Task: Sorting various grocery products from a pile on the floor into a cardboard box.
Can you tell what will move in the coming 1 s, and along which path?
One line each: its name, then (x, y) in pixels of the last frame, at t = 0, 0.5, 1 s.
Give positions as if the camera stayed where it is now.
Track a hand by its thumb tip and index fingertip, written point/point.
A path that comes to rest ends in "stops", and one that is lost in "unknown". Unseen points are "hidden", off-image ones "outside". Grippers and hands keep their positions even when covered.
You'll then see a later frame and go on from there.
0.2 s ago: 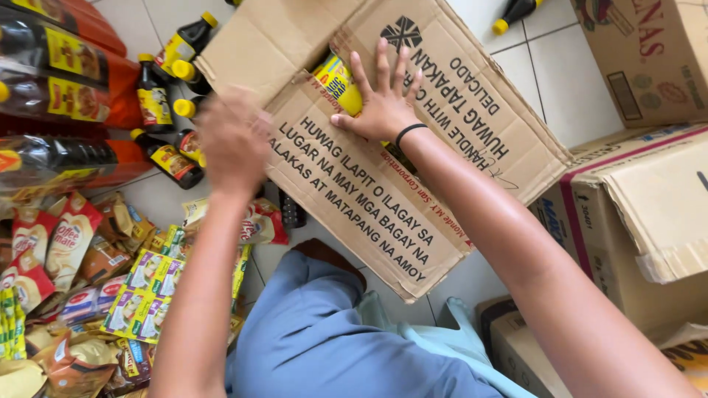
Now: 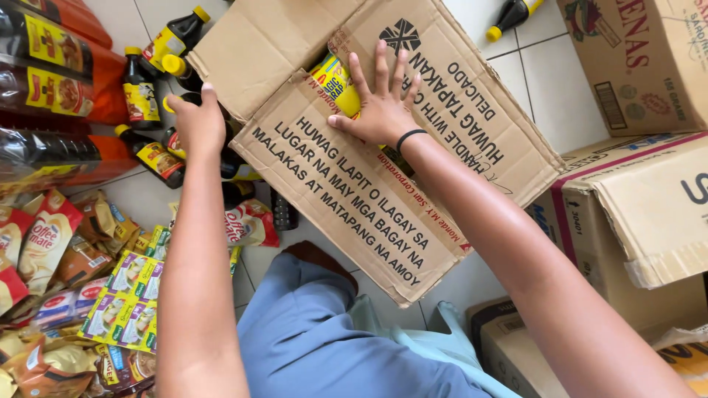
brown cardboard box with black Filipino warning text: (395, 142) (408, 150) (426, 144)
left hand: (205, 82)/(182, 87) (269, 120)/(273, 117) (317, 155)/(252, 103)
right hand: (329, 125)/(353, 56) (342, 126)/(359, 72) (433, 175)/(440, 142)

